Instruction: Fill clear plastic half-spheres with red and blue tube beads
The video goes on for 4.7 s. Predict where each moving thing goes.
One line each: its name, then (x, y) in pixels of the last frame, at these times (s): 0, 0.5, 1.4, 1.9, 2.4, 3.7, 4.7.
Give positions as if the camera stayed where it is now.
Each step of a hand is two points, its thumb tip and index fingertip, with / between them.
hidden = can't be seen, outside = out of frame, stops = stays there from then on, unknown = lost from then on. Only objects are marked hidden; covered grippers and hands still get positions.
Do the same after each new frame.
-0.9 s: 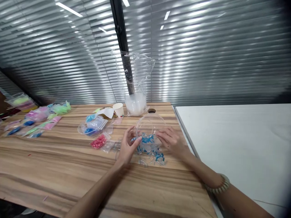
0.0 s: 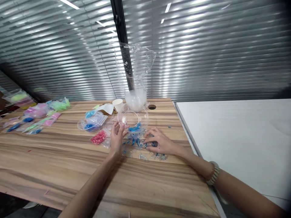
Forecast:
clear plastic half-sphere bowl: (133, 119) (131, 117) (135, 120) (135, 121) (138, 122) (140, 123) (136, 121)
left hand: (123, 124)/(121, 121) (121, 124)/(119, 121) (125, 124)/(122, 120) (125, 124)/(122, 120) (128, 126)/(124, 121) (129, 127)/(127, 122) (125, 124)/(124, 122)
right hand: (147, 149)/(143, 145) (149, 148)/(147, 144) (149, 144)/(150, 145) (148, 144)/(147, 145) (147, 148)/(146, 149) (155, 143)/(151, 145) (154, 143)/(154, 143)

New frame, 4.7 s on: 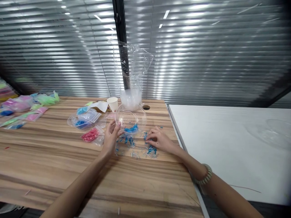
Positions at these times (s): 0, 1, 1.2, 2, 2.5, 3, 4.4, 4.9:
clear plastic half-sphere bowl: (130, 119) (135, 122) (138, 125) (139, 126) (138, 126) (139, 127) stops
left hand: (119, 122)/(118, 121) (125, 125)/(121, 121) (128, 127)/(124, 122) (129, 127)/(126, 123) (128, 126)/(125, 123) (130, 127)/(127, 124) (132, 129)/(128, 124) (132, 129)/(128, 123)
right hand: (146, 141)/(146, 142) (151, 130)/(150, 132) (153, 128)/(150, 129) (150, 132)/(146, 131) (150, 132)/(146, 132) (149, 134)/(145, 134) (147, 137)/(143, 137) (147, 137)/(143, 138)

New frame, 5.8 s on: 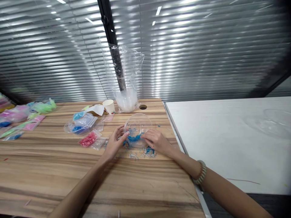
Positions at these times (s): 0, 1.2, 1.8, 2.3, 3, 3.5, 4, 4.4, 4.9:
clear plastic half-sphere bowl: (138, 129) (140, 129) (141, 130) (141, 131) (141, 130) (135, 125) (131, 125) (132, 125) (133, 128)
left hand: (129, 132)/(125, 126) (130, 134)/(127, 126) (131, 135)/(127, 126) (132, 137)/(128, 126) (132, 136)/(129, 127) (123, 129)/(122, 124) (116, 127)/(123, 123) (119, 132)/(124, 123) (120, 131)/(125, 122)
right hand: (145, 139)/(141, 140) (144, 140)/(141, 142) (144, 140)/(142, 144) (144, 141)/(142, 144) (143, 141)/(141, 143) (143, 140)/(140, 139) (146, 136)/(143, 128) (143, 139)/(142, 127) (143, 141)/(145, 132)

